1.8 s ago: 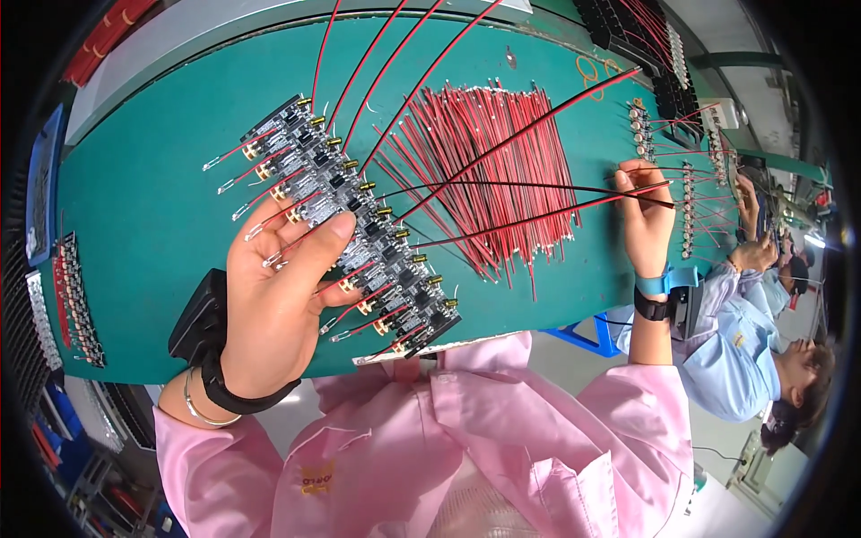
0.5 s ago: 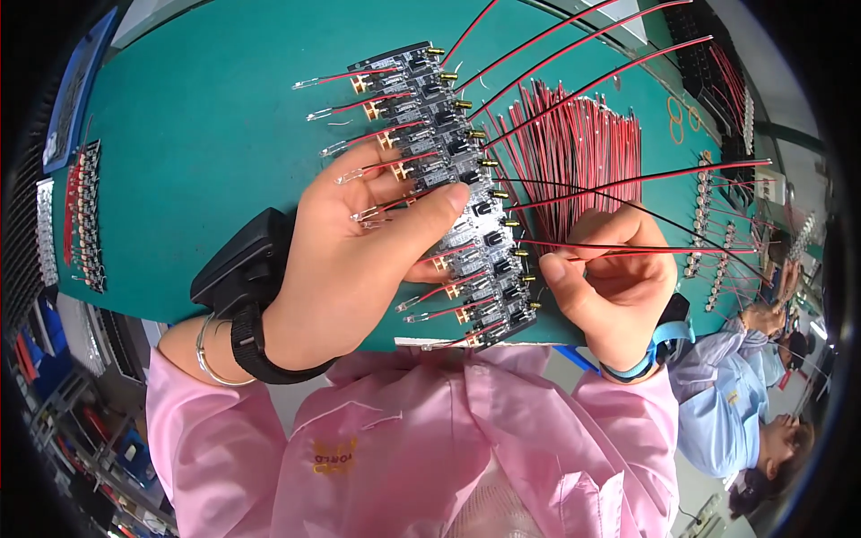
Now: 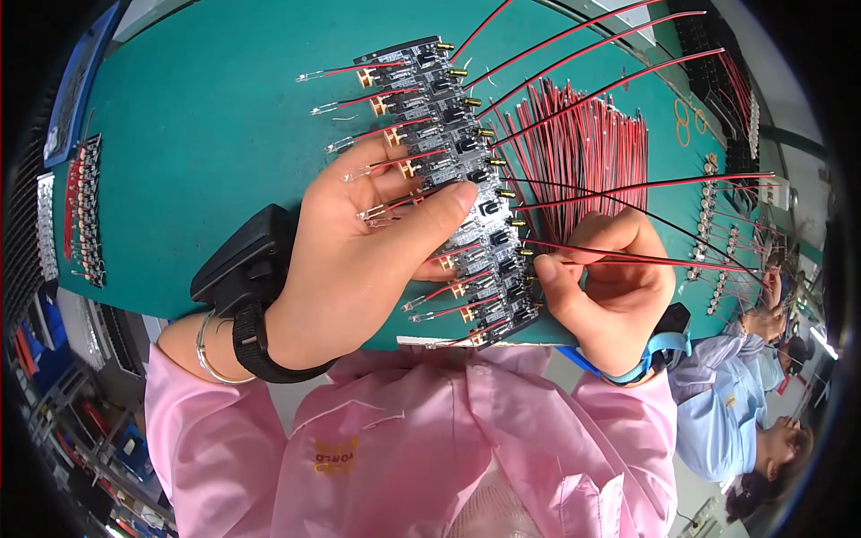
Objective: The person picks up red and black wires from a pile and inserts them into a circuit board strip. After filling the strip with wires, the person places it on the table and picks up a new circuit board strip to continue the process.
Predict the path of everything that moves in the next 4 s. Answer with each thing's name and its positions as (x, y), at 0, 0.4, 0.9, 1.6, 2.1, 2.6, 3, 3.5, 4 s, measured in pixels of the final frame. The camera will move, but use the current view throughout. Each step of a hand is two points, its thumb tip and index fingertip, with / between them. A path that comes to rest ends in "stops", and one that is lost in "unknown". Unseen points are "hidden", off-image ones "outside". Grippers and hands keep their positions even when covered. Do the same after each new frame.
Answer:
black circuit board strip: (455, 192) (452, 193) (451, 194) (447, 192) (444, 191) (440, 187) stops
red and black wire: (652, 262) (646, 276) (638, 287) (653, 241) (660, 236) (654, 222) (656, 211) stops
red and black wire: hidden hidden hidden hidden hidden (672, 180) (656, 189) (621, 215) (625, 230)
left hand: (470, 188)/(454, 148) (468, 186)/(452, 147) (466, 191)/(452, 150) (461, 179)/(449, 144) (454, 179)/(443, 139) (441, 173)/(435, 134) (439, 169)/(432, 130) unknown
right hand: (536, 270)/(573, 259) (533, 273)/(575, 261) (527, 274)/(567, 266) (555, 243)/(558, 230) (578, 221)/(583, 205) (617, 182)/(628, 160) (604, 201)/(609, 189) (592, 235)/(593, 224) (574, 251)/(580, 241)

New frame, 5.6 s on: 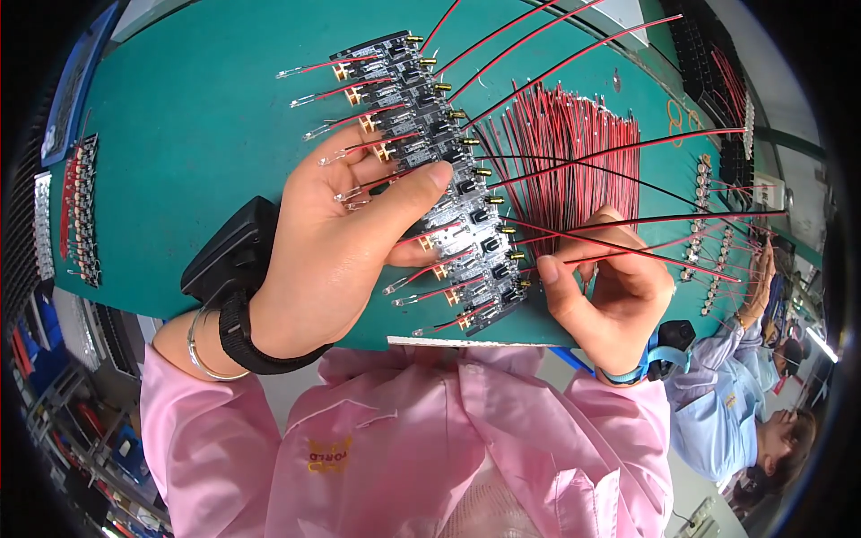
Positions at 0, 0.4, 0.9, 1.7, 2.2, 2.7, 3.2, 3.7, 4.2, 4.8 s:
black circuit board strip: (437, 183) (436, 184) (433, 185) (425, 182) (432, 181) (428, 169) (424, 155) (437, 156) (439, 161) (430, 168)
red and black wire: (652, 219) (648, 218) (650, 216) (648, 207) (654, 205) (651, 164) (643, 123) (598, 104) (597, 110) (598, 121)
red and black wire: (626, 252) (645, 275) (641, 276) (633, 275) (642, 283) (644, 284) (652, 189) (650, 176) (650, 180) (639, 191)
right hand: (542, 264)/(555, 260) (533, 267)/(548, 267) (534, 260)/(550, 268) (526, 265)/(539, 271) (533, 261)/(551, 270) (530, 258)/(551, 266) (541, 248)/(548, 229) (558, 240)/(563, 230) (682, 241)/(685, 221) (662, 249)/(662, 240)

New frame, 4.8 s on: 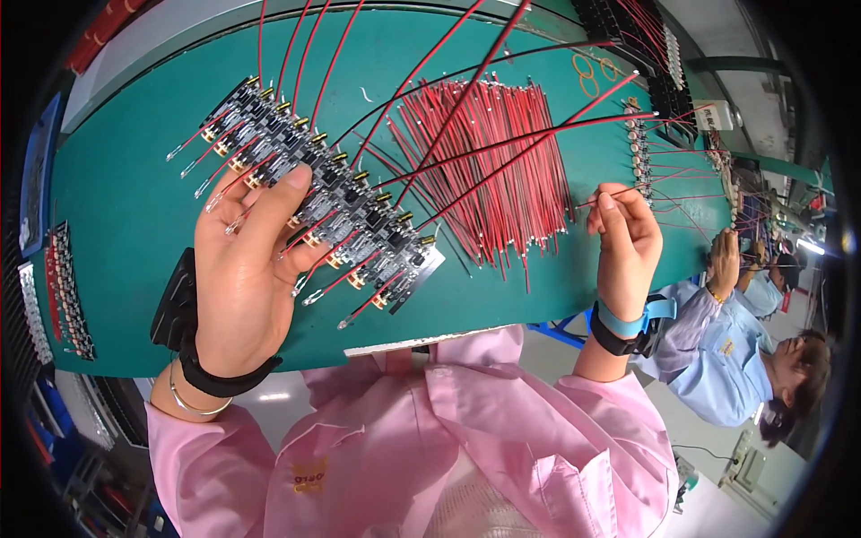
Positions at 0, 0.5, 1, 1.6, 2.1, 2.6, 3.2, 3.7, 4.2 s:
red and black wire: (464, 94) (519, 110) (527, 110) (526, 119) (522, 125) (515, 112) (519, 121) (519, 118) (510, 117)
red and black wire: (529, 147) (532, 176) (539, 172) (535, 176) (528, 176) (521, 171) (539, 171) (533, 174) (525, 172)
red and black wire: (632, 188) (561, 231) (571, 235) (569, 258) (578, 288) (564, 214) (555, 206) (548, 199) (541, 191)
left hand: (294, 174)/(292, 156) (301, 181)/(297, 151) (305, 177)/(301, 147) (307, 179)/(301, 147) (303, 179)/(298, 147) (301, 178)/(297, 149) (313, 182)/(305, 155) stops
right hand: (600, 202)/(598, 193) (482, 273)/(504, 229) (475, 265)/(496, 227) (466, 261)/(491, 235) (461, 268)/(474, 243) (461, 268)/(480, 225) (448, 274)/(476, 249) (470, 239)/(487, 236) (469, 236)/(482, 235)

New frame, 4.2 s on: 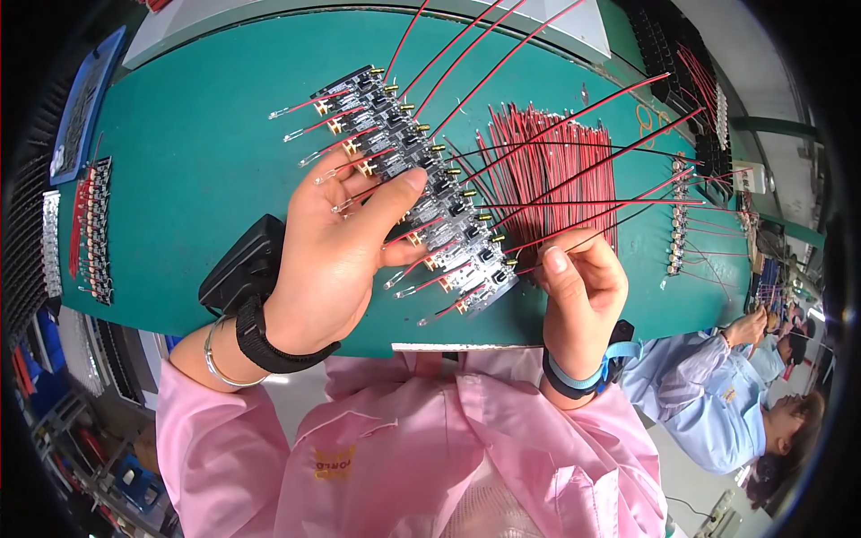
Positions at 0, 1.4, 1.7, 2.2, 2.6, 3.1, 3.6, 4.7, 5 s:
black circuit board strip: (418, 187) (431, 200) (437, 203) (536, 210) (596, 240) (625, 267) (637, 280) (667, 349) (666, 337)
red and black wire: (600, 164) (605, 179) (622, 190) (677, 234) (701, 269) (713, 305) (708, 320) hidden hidden
red and black wire: (603, 213) (622, 218) (627, 233) (670, 267) (693, 298) (704, 330) (714, 322) hidden hidden
red and black wire: (605, 229) (618, 241) (627, 252) (669, 283) (697, 306) (706, 338) (709, 341) hidden hidden
left hand: (416, 177)/(406, 150) (441, 193)/(436, 160) (438, 209)/(441, 168) (458, 233)/(463, 190) (447, 208)/(456, 183) (427, 192)/(445, 186) (422, 185)/(433, 195) (350, 107)/(367, 110) (344, 110)/(362, 113)
right hand: (539, 256)/(549, 257) (520, 298)/(510, 301) (527, 308)/(520, 305) (598, 320)/(592, 314) (634, 338)/(629, 332) (647, 357)/(640, 360) (652, 367)/(644, 370) (651, 404)/(648, 402) (653, 386)/(651, 384)

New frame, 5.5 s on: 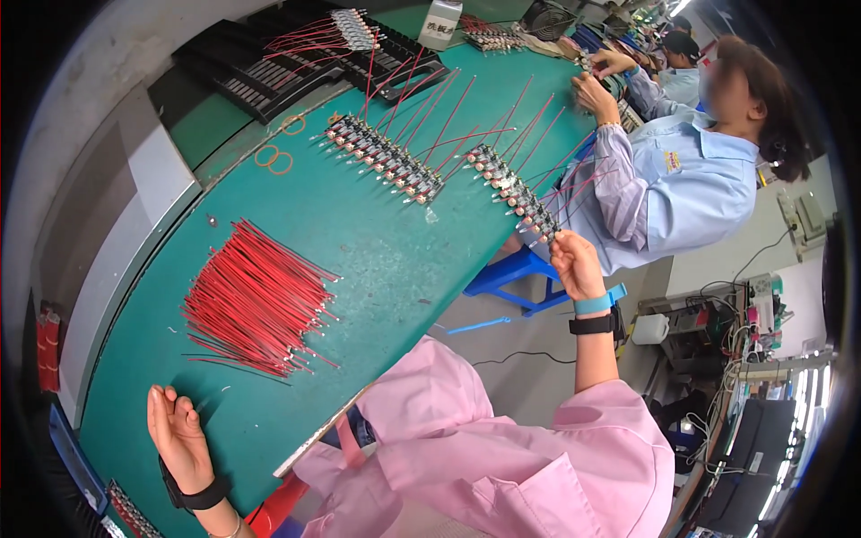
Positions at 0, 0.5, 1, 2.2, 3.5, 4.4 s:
black circuit board strip: (515, 192) (506, 180) (493, 169) (488, 158) stops
black circuit board strip: (132, 511) (132, 511) (132, 511) (132, 511) (146, 517) (147, 521)
left hand: (152, 393)/(161, 387) (154, 398)/(162, 390) (152, 399)/(161, 395) (133, 401)/(147, 429) outside outside
right hand: (560, 234)/(557, 237) (554, 217)/(550, 222) (545, 204)/(542, 214) (553, 184)/(553, 196) (257, 277)/(270, 262) (261, 282)/(269, 267)

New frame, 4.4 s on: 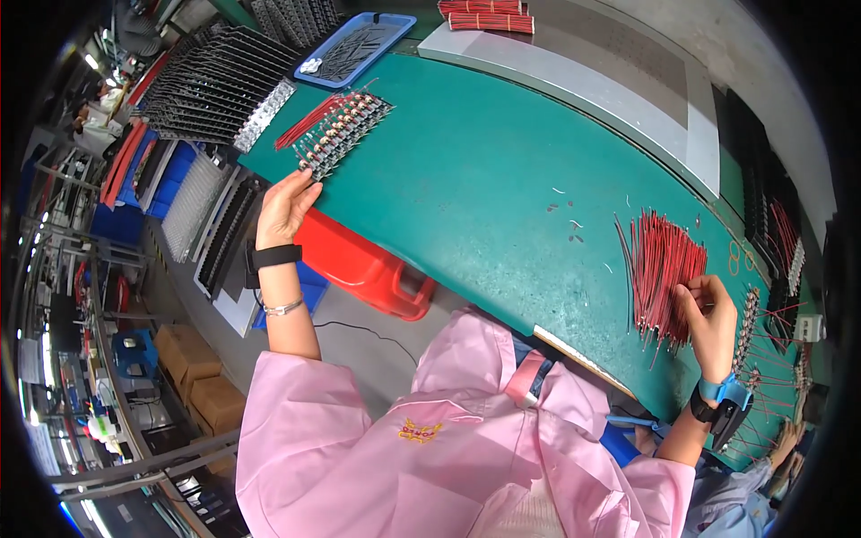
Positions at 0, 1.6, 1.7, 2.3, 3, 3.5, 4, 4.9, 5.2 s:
black circuit board strip: (339, 139) (572, 275) (570, 275) (590, 282) (583, 280) (583, 283) (584, 285) stops
red and black wire: hidden hidden hidden hidden (686, 234) (703, 256) (697, 252) (744, 280) (756, 289)
left hand: (303, 173)/(304, 171) (577, 258)/(585, 239) (576, 259)/(582, 241) (606, 268)/(614, 250) (602, 263)/(607, 248) (600, 267)/(606, 252) (602, 271)/(604, 257) stops
right hand: (686, 287)/(693, 290) (606, 365)/(604, 357) (605, 365)/(604, 358) (639, 285)/(645, 284) (671, 271)/(675, 261) (661, 268)/(663, 262) (679, 260)/(674, 264) (733, 276)/(724, 254) (756, 284)/(748, 281)

